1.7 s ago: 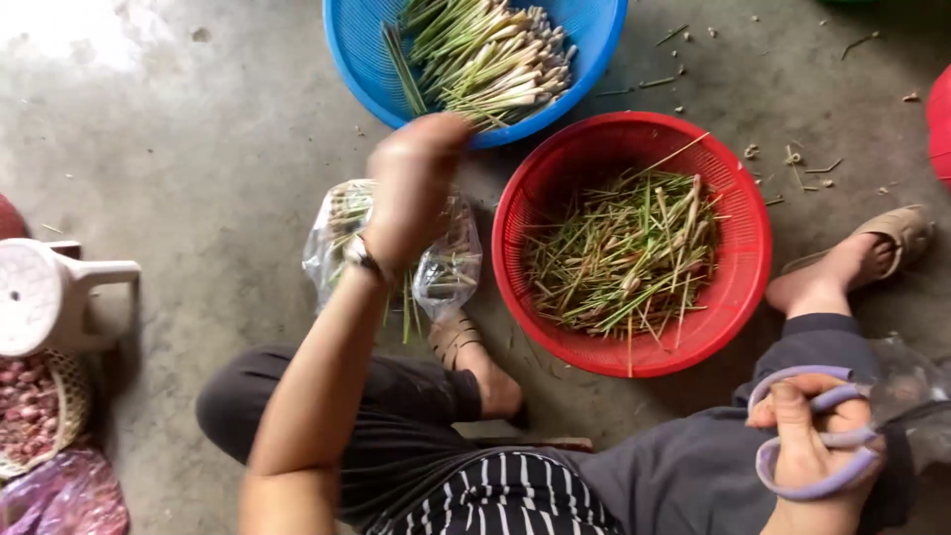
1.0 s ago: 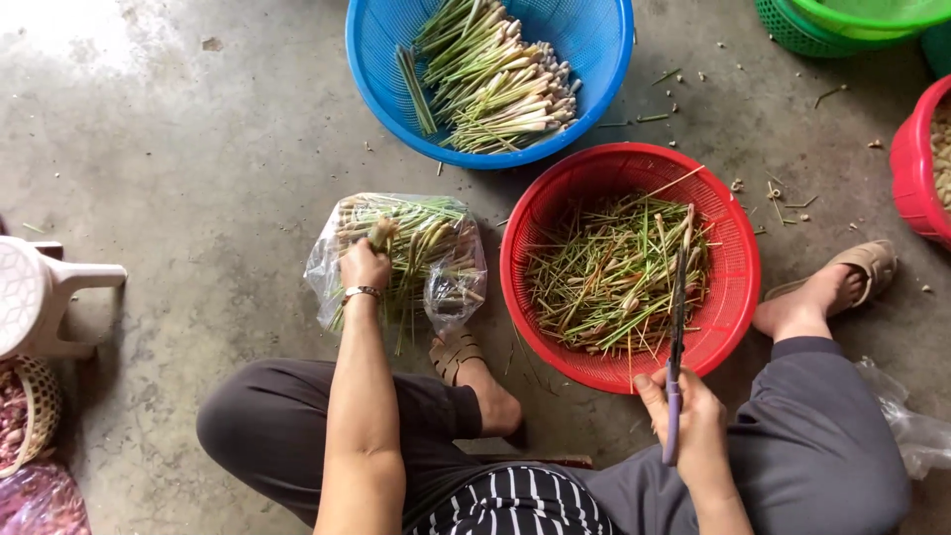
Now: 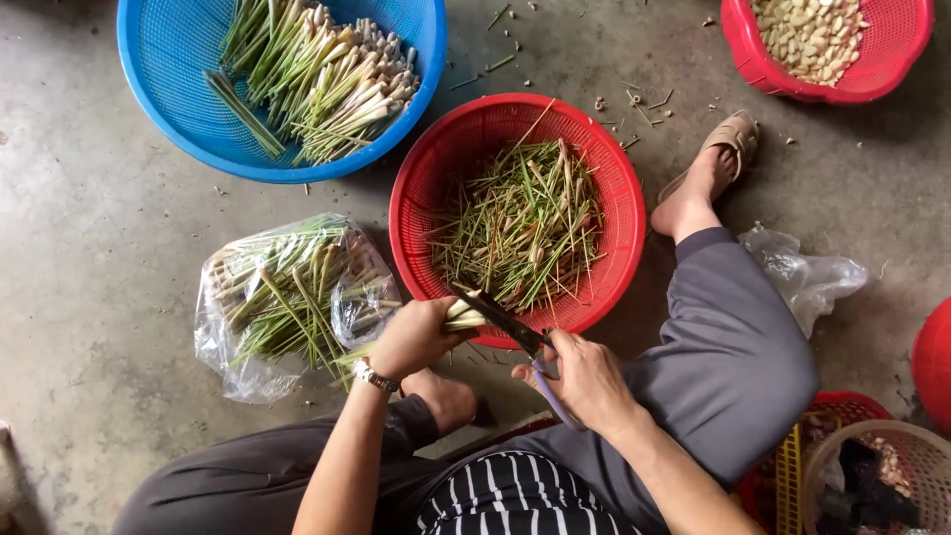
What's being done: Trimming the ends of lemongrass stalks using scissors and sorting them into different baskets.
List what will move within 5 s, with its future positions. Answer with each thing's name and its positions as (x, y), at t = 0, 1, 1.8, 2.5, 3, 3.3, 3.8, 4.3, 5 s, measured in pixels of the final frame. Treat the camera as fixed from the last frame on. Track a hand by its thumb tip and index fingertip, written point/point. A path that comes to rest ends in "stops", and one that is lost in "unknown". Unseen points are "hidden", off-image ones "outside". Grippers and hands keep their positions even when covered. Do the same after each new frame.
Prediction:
purple-handled scissors: (528, 345) (536, 341) (533, 352) (534, 342) (558, 347) (537, 344) (537, 346) (548, 333) (510, 362)
bunch of lemongrass stalks: (434, 322) (437, 293) (439, 293) (467, 309) (462, 322) (470, 331) (458, 323) (417, 274) (399, 274)
left hand: (469, 338)/(457, 321) (455, 295)/(460, 265) (452, 289)/(450, 271) (485, 316)/(485, 300) (490, 328)/(479, 324) (503, 351)/(490, 345) (501, 319)/(494, 323) (414, 259)/(419, 256) (360, 265)/(369, 248)
right hand: (510, 372)/(551, 359) (528, 375)/(548, 366) (527, 375)/(541, 380) (519, 372)/(545, 369) (536, 353)/(564, 366) (531, 364)/(557, 363) (524, 371)/(547, 376) (529, 351)/(548, 361) (514, 378)/(511, 408)

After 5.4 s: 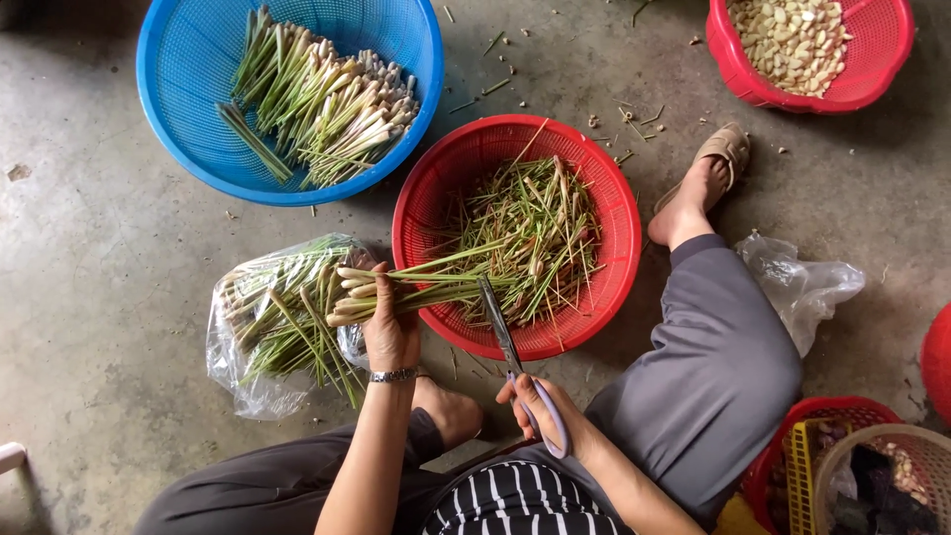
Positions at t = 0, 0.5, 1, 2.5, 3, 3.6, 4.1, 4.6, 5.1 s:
purple-handled scissors: (513, 361) (517, 353) (518, 367) (508, 369) (503, 355) (544, 338) (580, 354) (584, 337) (599, 325)
bunch of lemongrass stalks: (404, 290) (408, 297) (395, 293) (396, 292) (415, 301) (370, 277) (251, 169) (240, 141) (240, 141)
left hand: (375, 281)/(383, 264) (400, 288)/(405, 272) (398, 287)/(402, 271) (354, 285)/(361, 277) (386, 290)/(394, 278) (354, 254)/(369, 239) (257, 160)/(243, 151) (254, 192)/(264, 185) (277, 321)/(263, 323)
right hand: (525, 377)/(503, 407) (531, 364)/(506, 399) (534, 381)/(520, 424) (497, 392)/(517, 390) (503, 374)/(499, 388) (534, 358)/(538, 390) (576, 376)/(569, 406) (552, 378)/(553, 378) (569, 369)/(577, 364)

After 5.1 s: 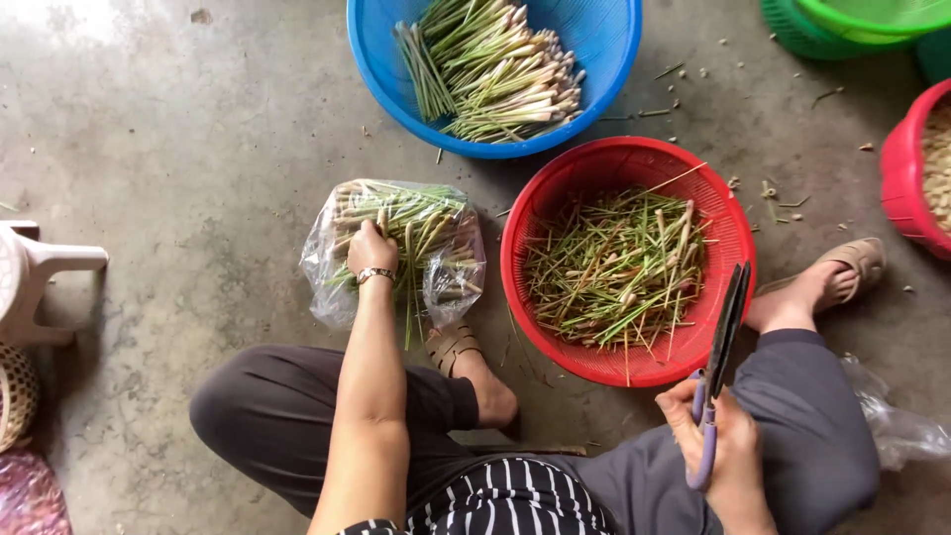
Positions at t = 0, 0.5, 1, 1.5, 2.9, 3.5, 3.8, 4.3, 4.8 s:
purple-handled scissors: (713, 379) (688, 374) (636, 376) (619, 365) (676, 358) (614, 372) (624, 374) (631, 377) (633, 383)
bunch of lemongrass stalks: hidden (405, 218) (436, 218) (551, 276) (584, 338) (559, 312) (567, 316) (579, 320) (574, 323)
left hand: (386, 240)/(374, 237) (413, 231)/(406, 232) (438, 232)/(431, 225) (554, 291)/(567, 264) (611, 350)/(609, 339) (587, 310)/(582, 293) (595, 326)/(594, 314) (603, 321)/(599, 334) (591, 322)/(585, 338)
right hand: (664, 404)/(672, 403) (644, 398)/(653, 401) (606, 406)/(616, 404) (628, 375)/(619, 379) (637, 364)/(636, 370) (601, 374)/(603, 393) (601, 380)/(617, 409) (615, 387)/(630, 397) (609, 389)/(628, 406)

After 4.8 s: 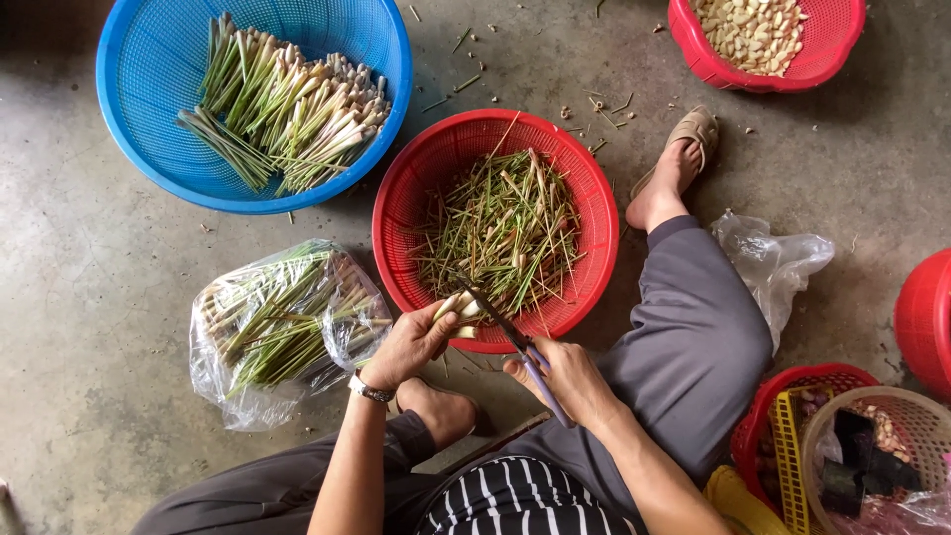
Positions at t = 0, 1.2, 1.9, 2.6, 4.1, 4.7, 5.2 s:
purple-handled scissors: (522, 345) (530, 355) (542, 318) (499, 359) (488, 366) (510, 354) (749, 297)
bunch of lemongrass stalks: (441, 322) (441, 327) (362, 276) (352, 299) (366, 307) (339, 303) (225, 173)
left hand: (454, 314)/(460, 330) (472, 339)/(463, 330) (331, 255)/(367, 257) (317, 274)/(319, 263) (351, 295)/(356, 286) (336, 288)/(336, 275) (230, 160)/(227, 154)
right hand: (502, 364)/(530, 367) (505, 357)/(539, 378) (521, 337)/(542, 358) (494, 385)/(511, 402) (504, 373)/(487, 418) (512, 378)/(514, 410) (651, 205)/(679, 188)

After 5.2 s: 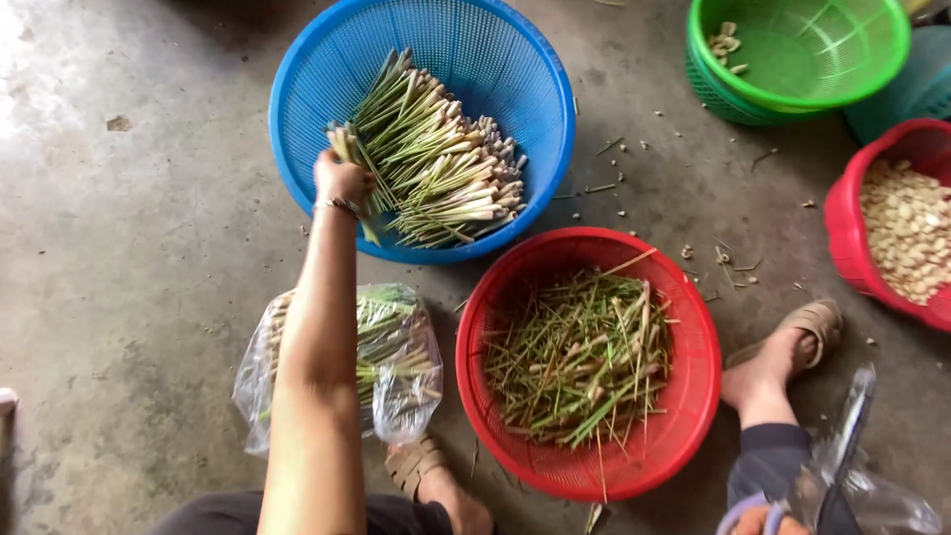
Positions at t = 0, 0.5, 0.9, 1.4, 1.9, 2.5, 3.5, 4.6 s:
purple-handled scissors: (825, 483) (803, 492) (679, 457) (591, 456) (589, 450) (582, 450) (592, 456) (595, 457)
bunch of lemongrass stalks: (354, 175) (352, 153) stops
pair of lemongrass stalks: hidden hidden hidden hidden hidden hidden (327, 359) (521, 396)
clear plastic bag of lemongrass: (357, 364) (357, 364) (357, 364) (357, 364) (330, 363) (336, 334) (371, 380) (371, 380)
left hand: (354, 153)/(353, 144) (348, 219)/(357, 218) (372, 339)/(372, 337) (377, 338)/(371, 341) (404, 345)/(424, 325) (405, 339)/(399, 333) (326, 368)/(342, 336) (520, 417)/(529, 391)
right hand: (745, 338)/(783, 334) (740, 410)/(741, 401) (631, 500)/(629, 499) (566, 502)/(578, 505) (562, 500)/(573, 504) (556, 501)/(567, 501) (592, 465)/(581, 474) (581, 480)/(587, 498)

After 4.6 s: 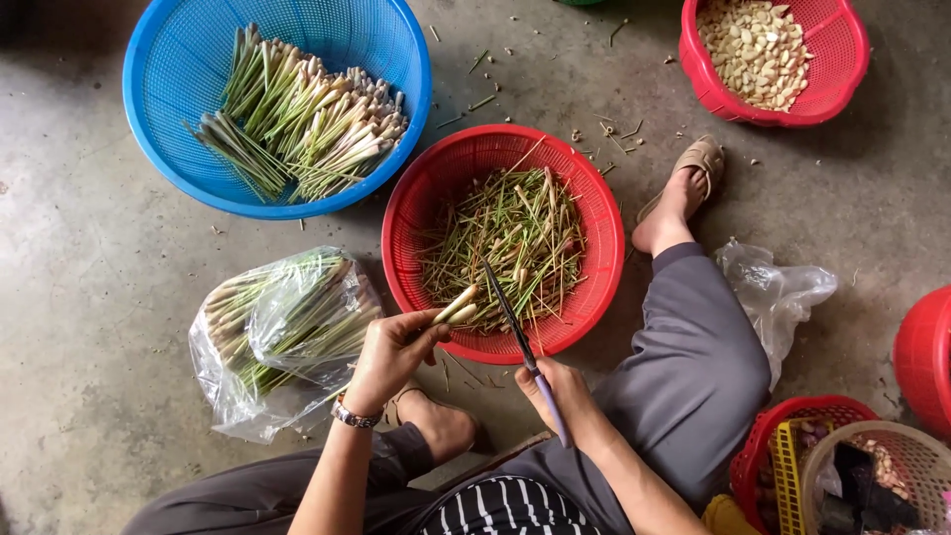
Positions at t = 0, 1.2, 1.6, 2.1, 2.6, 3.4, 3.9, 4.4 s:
purple-handled scissors: (528, 354) (582, 302) (576, 302) (541, 318) (533, 321) (558, 311) (515, 360) (490, 382)
pair of lemongrass stalks: (443, 318) (500, 351) (487, 353) (487, 347) (487, 344) (486, 355) (425, 306) (412, 308)
left hand: (446, 336)/(450, 312) (498, 352)/(507, 372) (489, 350)/(499, 343) (480, 335)/(484, 329) (480, 332)/(483, 328) (493, 362)/(500, 343) (432, 301)/(426, 292) (415, 302)/(407, 288)
right hand: (517, 374)/(534, 393) (543, 334)/(539, 337) (538, 336)/(535, 326) (501, 370)/(517, 359) (503, 372)/(514, 365) (532, 359)/(538, 346) (499, 387)/(503, 387) (481, 401)/(499, 410)

